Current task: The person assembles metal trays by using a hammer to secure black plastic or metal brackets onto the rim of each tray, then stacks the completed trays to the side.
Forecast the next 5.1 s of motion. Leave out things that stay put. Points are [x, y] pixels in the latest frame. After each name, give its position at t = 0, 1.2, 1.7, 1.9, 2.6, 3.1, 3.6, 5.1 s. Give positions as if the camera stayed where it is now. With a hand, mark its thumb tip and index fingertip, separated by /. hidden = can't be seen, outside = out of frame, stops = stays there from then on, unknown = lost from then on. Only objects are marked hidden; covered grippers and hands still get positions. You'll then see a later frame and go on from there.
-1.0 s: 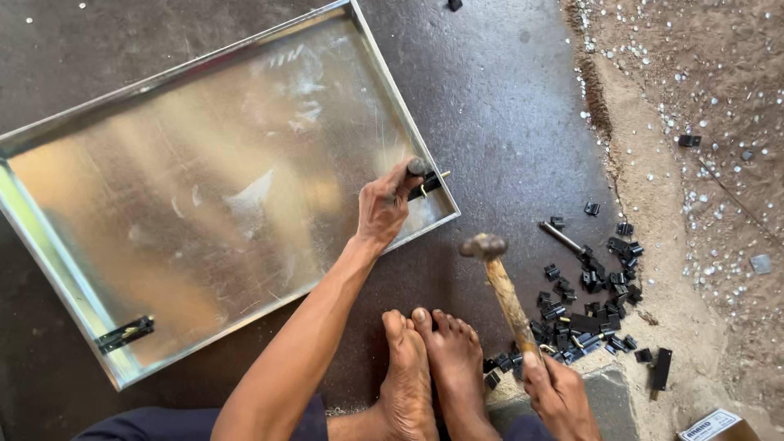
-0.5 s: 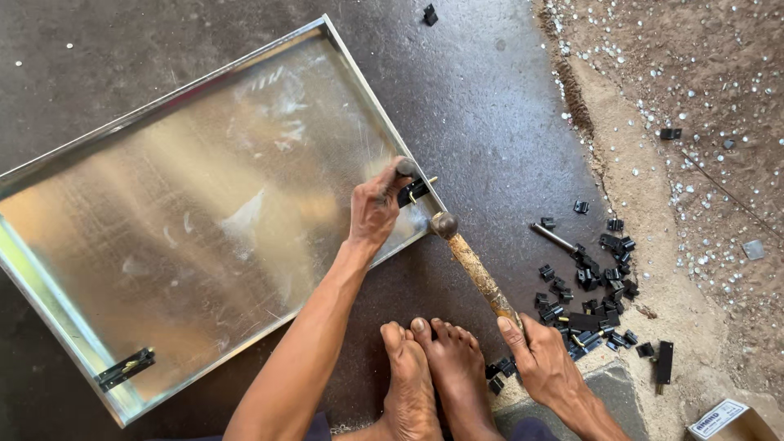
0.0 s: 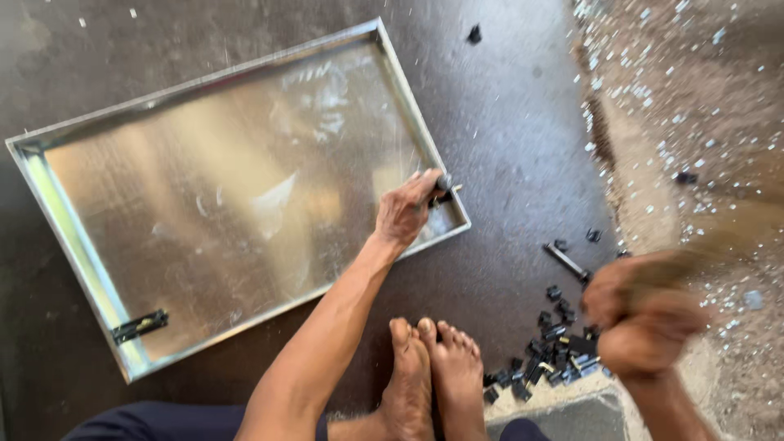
shiny metal tray with black brackets: [239, 202] [294, 198] [294, 203] [294, 203] [269, 216] [276, 226] [266, 207] [245, 201]
hammer with wooden handle: [698, 251] [575, 355] [575, 355] [575, 355] [575, 355] [575, 355] [575, 355] [511, 285]
steel punch: [439, 186] [453, 218] [420, 255] [401, 276] [390, 283] [380, 275] [401, 272] [404, 272]
left hand: [432, 185]/[439, 170] [469, 214]/[465, 206] [450, 258]/[434, 239] [424, 290]/[408, 268] [418, 293]/[401, 283] [412, 282]/[393, 281] [417, 276]/[406, 271] [414, 275]/[406, 269]
right hand: [627, 296]/[603, 297] [616, 348]/[611, 353] [622, 219]/[627, 217] [623, 217]/[630, 216] [639, 226]/[633, 220] [481, 258]/[486, 238] [546, 353]/[570, 327] [519, 337]/[517, 355]

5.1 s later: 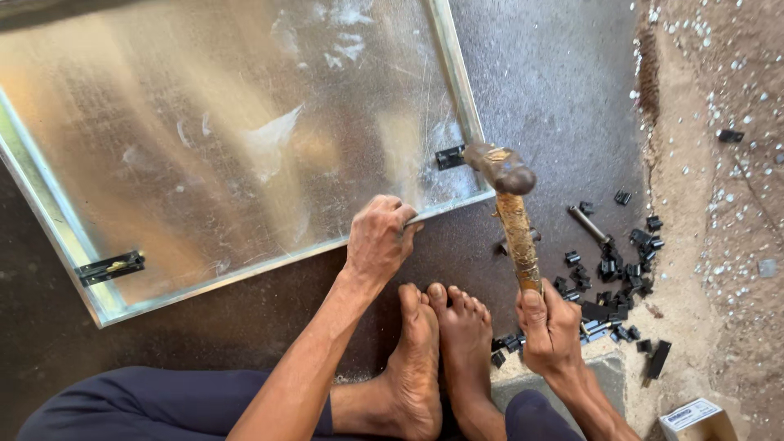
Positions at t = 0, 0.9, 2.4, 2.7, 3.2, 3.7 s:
shiny metal tray with black brackets: [239, 129] [229, 129] [242, 137] [341, 204] hidden hidden
hammer with wooden handle: [519, 239] [491, 220] [563, 262] [563, 262] hidden hidden
steel punch: [409, 220] hidden [426, 249] [416, 324] outside hidden
left hand: [419, 224]/[411, 217] [414, 136]/[417, 136] [412, 221]/[398, 225] [296, 359]/[305, 330] unknown
right hand: [526, 289]/[519, 308] [523, 273]/[520, 293] [426, 259]/[432, 232] [408, 348]/[409, 325] unknown

